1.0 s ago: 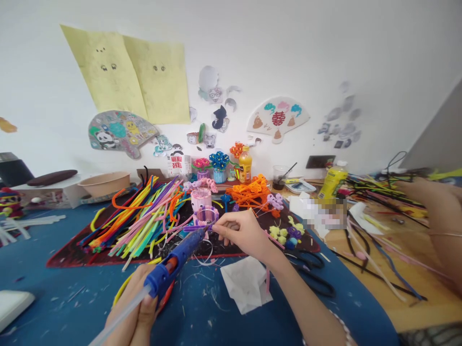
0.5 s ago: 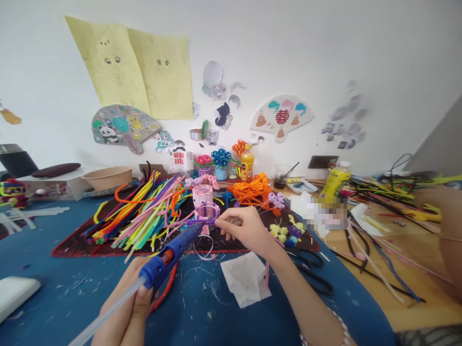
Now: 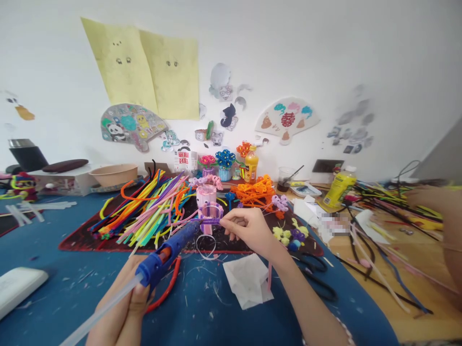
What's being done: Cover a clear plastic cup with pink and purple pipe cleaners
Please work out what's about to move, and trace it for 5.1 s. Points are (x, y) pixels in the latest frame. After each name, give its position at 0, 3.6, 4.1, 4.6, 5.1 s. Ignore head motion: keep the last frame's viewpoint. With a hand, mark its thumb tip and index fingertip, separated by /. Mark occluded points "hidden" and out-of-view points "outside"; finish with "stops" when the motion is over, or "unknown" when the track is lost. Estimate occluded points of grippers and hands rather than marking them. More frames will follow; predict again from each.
blue hot glue gun: (162, 259) (118, 269) stops
short purple pipe cleaner piece: (209, 221) (222, 207) (222, 207) (229, 203) (233, 208)
right hand: (220, 223)/(223, 230) (233, 210)/(236, 216) (234, 210)/(236, 217) (238, 206)/(240, 214) (243, 209)/(245, 219)

